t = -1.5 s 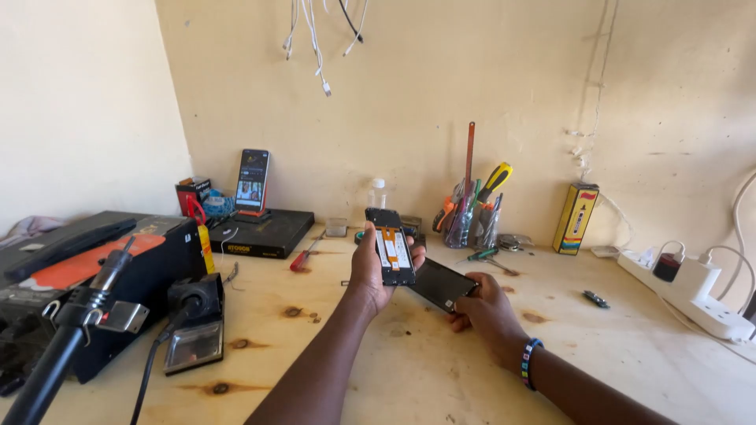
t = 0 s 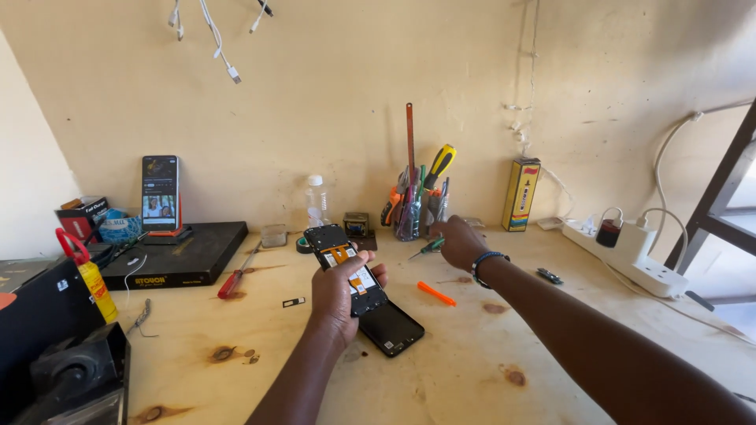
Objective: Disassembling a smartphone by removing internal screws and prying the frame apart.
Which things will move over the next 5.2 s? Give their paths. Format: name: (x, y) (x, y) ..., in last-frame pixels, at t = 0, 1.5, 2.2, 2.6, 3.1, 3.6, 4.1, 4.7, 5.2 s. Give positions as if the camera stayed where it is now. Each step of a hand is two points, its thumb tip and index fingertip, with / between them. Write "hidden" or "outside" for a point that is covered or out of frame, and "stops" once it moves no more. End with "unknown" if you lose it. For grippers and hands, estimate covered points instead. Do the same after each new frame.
opened smartphone with exposed battery: (346, 270) (315, 272) (325, 274) (327, 274) (334, 273) (346, 275) (339, 273) stops
small green screwdriver: (430, 248) (421, 273) (396, 297) (394, 299) (398, 298) (402, 299) (398, 297) stops
left hand: (366, 253)/(359, 251) (318, 241)/(329, 243) (331, 243)/(344, 249) (335, 242)/(349, 249) (343, 242)/(357, 256) (359, 243)/(369, 259) (351, 240)/(361, 256) (352, 241)/(360, 257) (358, 242)/(362, 257)
right hand: (445, 240)/(429, 238) (422, 277)/(418, 266) (404, 302)/(402, 298) (402, 304)/(400, 301) (405, 295)/(406, 297) (414, 274)/(410, 272) (409, 283)/(403, 275) (414, 300)/(410, 279) (418, 278)/(415, 276)

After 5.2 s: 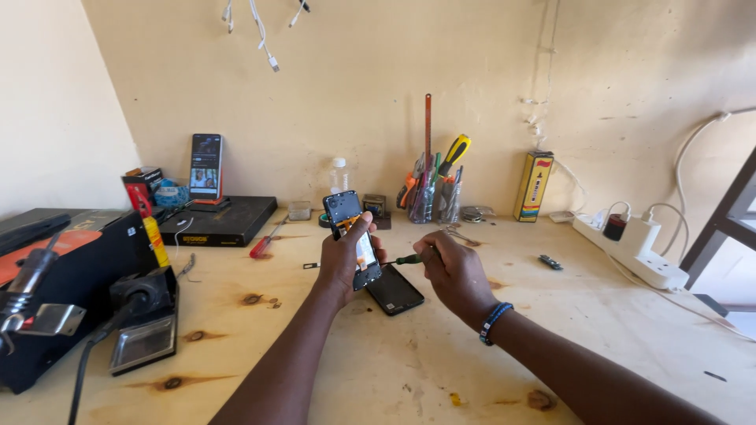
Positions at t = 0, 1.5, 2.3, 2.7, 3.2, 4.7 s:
opened smartphone with exposed battery: (354, 240) (363, 249) (371, 251) (363, 248) (347, 239) (351, 239)
small green screwdriver: (406, 260) (422, 264) (425, 262) (425, 258) (408, 269) (403, 272)
left hand: (372, 214)/(375, 229) (385, 237)/(383, 255) (394, 240)/(393, 256) (383, 234)/(385, 249) (361, 215)/(370, 227) (368, 224)/(372, 226)
right hand: (422, 248)/(420, 247) (431, 264)/(426, 258) (436, 260)/(430, 254) (439, 258)/(431, 252) (415, 272)/(410, 268) (400, 273)/(401, 270)

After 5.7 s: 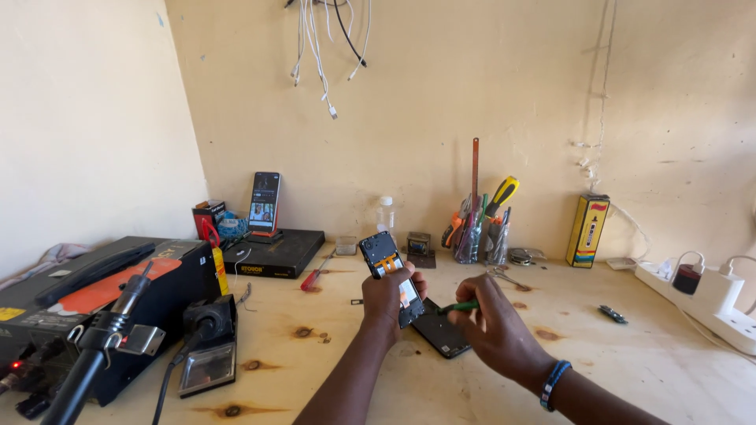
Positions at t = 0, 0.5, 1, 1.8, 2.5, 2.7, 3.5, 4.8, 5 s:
opened smartphone with exposed battery: (393, 279) (393, 278) (391, 279) (393, 278) (422, 295) (426, 301) (422, 300) (404, 282) (405, 282)
small green screwdriver: (452, 308) (454, 307) (453, 307) (451, 314) (469, 311) (472, 314) (473, 311) (453, 314) (452, 314)
left hand: (413, 266)/(413, 264) (413, 266)/(413, 265) (412, 266)/(412, 266) (411, 268)/(413, 269) (444, 289)/(445, 308) (445, 290)/(447, 308) (443, 289)/(443, 305) (421, 262)/(426, 274) (423, 260)/(428, 272)
right hand: (454, 315)/(461, 305) (446, 311)/(460, 298) (457, 306)/(454, 303) (459, 319)/(452, 315) (479, 313)/(479, 309) (482, 312)/(479, 309) (487, 306)/(484, 303) (458, 309)/(460, 312) (456, 312)/(459, 312)

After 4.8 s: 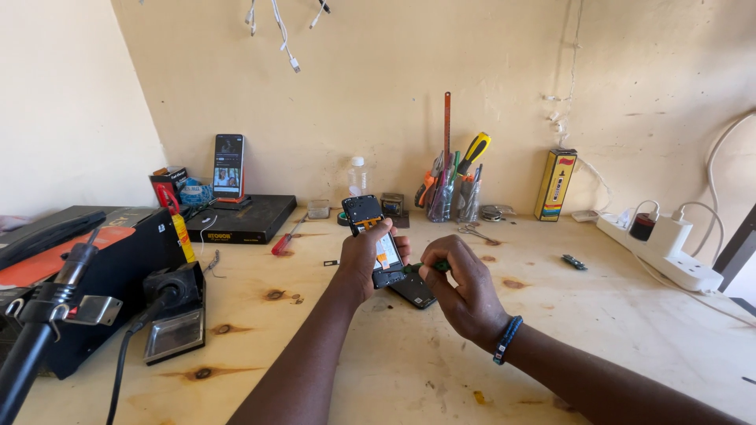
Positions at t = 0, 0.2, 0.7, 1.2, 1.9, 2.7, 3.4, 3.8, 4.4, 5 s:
opened smartphone with exposed battery: (376, 241) (377, 241) (378, 241) (378, 241) (375, 239) (373, 241) (375, 241) (375, 240) (373, 239) (396, 250)
small green screwdriver: (422, 268) (421, 268) (417, 271) (416, 272) (412, 273) (419, 264) (413, 262) (417, 262) (422, 260) (442, 259)
left hand: (392, 220)/(398, 232) (394, 219)/(399, 230) (394, 221)/(398, 232) (396, 223)/(399, 233) (394, 222)/(396, 232) (392, 224)/(397, 236) (392, 223)/(398, 236) (392, 225)/(400, 236) (391, 223)/(395, 233) (420, 238)/(418, 255)
right hand: (426, 262)/(428, 265) (425, 265)/(427, 266) (424, 271)/(423, 271) (418, 272)/(417, 272) (401, 281)/(410, 265) (425, 263)/(422, 252) (426, 260)/(423, 252) (422, 267)/(419, 250) (427, 265)/(424, 255) (455, 256)/(447, 249)

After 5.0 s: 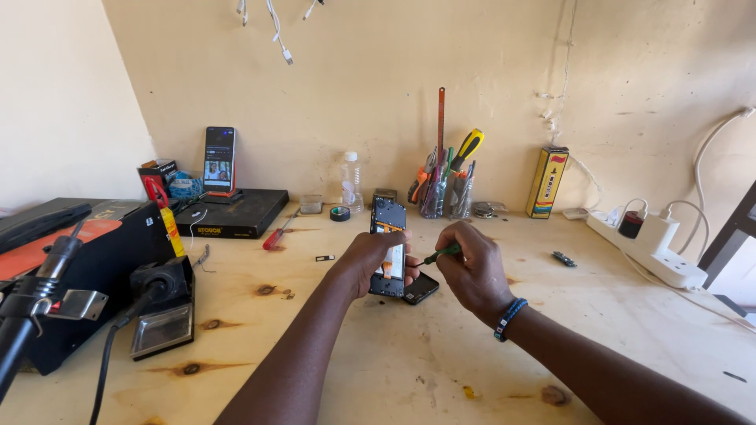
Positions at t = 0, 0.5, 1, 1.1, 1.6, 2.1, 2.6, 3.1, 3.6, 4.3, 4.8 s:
opened smartphone with exposed battery: (389, 247) (368, 237) (365, 236) stops
small green screwdriver: (435, 256) (425, 258) (408, 271) (407, 270) (407, 272) (403, 276) (403, 267) (401, 270) (401, 272) (403, 271) (413, 264)
left hand: (413, 235)/(411, 252) (387, 217)/(390, 232) (381, 215)/(385, 228) (381, 215)/(386, 228) (382, 215)/(386, 228) (382, 217)/(385, 228) (388, 226)/(389, 235) (384, 226)/(387, 235) stops
right hand: (448, 254)/(440, 246) (431, 258)/(430, 254) (410, 270)/(413, 269) (410, 269)/(413, 268) (409, 271)/(412, 270) (403, 280)/(403, 277) (408, 268)/(404, 257) (404, 277)/(403, 251) (410, 260)/(406, 263) (410, 264)/(407, 263) (411, 269)/(410, 258)

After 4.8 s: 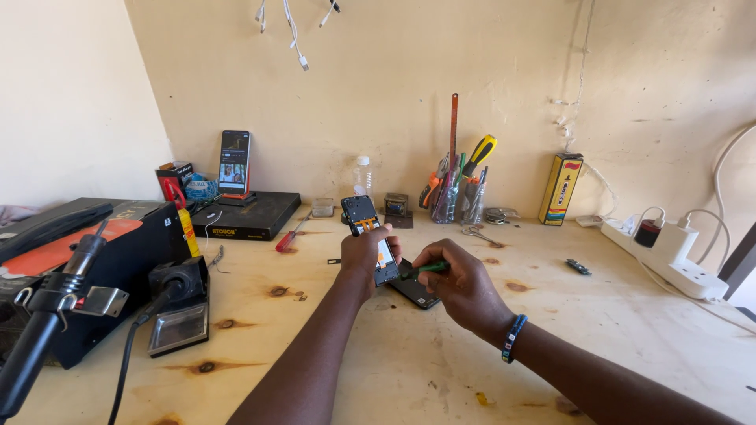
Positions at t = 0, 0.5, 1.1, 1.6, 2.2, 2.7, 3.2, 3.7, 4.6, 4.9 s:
opened smartphone with exposed battery: (371, 240) (375, 240) (396, 256) (397, 255) (389, 248) (379, 243) (378, 242) (375, 239) (374, 236) (368, 236)
small green screwdriver: (423, 269) (440, 263) (447, 266) (446, 266) (437, 261) (422, 274) (419, 274) (418, 272) (416, 272) (422, 267)
left hand: (390, 227)/(393, 236) (396, 228)/(395, 242) (420, 244)/(418, 261) (421, 243)/(420, 259) (408, 233)/(409, 251) (399, 226)/(401, 239) (398, 225)/(400, 237) (395, 225)/(395, 235) (392, 222)/(393, 230) (385, 221)/(387, 229)
right hand: (421, 274)/(420, 263) (445, 261)/(444, 253) (456, 261)/(453, 257) (455, 260)/(451, 256) (443, 259)/(442, 257) (426, 274)/(426, 273) (424, 273)/(425, 273) (421, 268)/(425, 268) (426, 261)/(417, 256) (421, 273)/(418, 259)

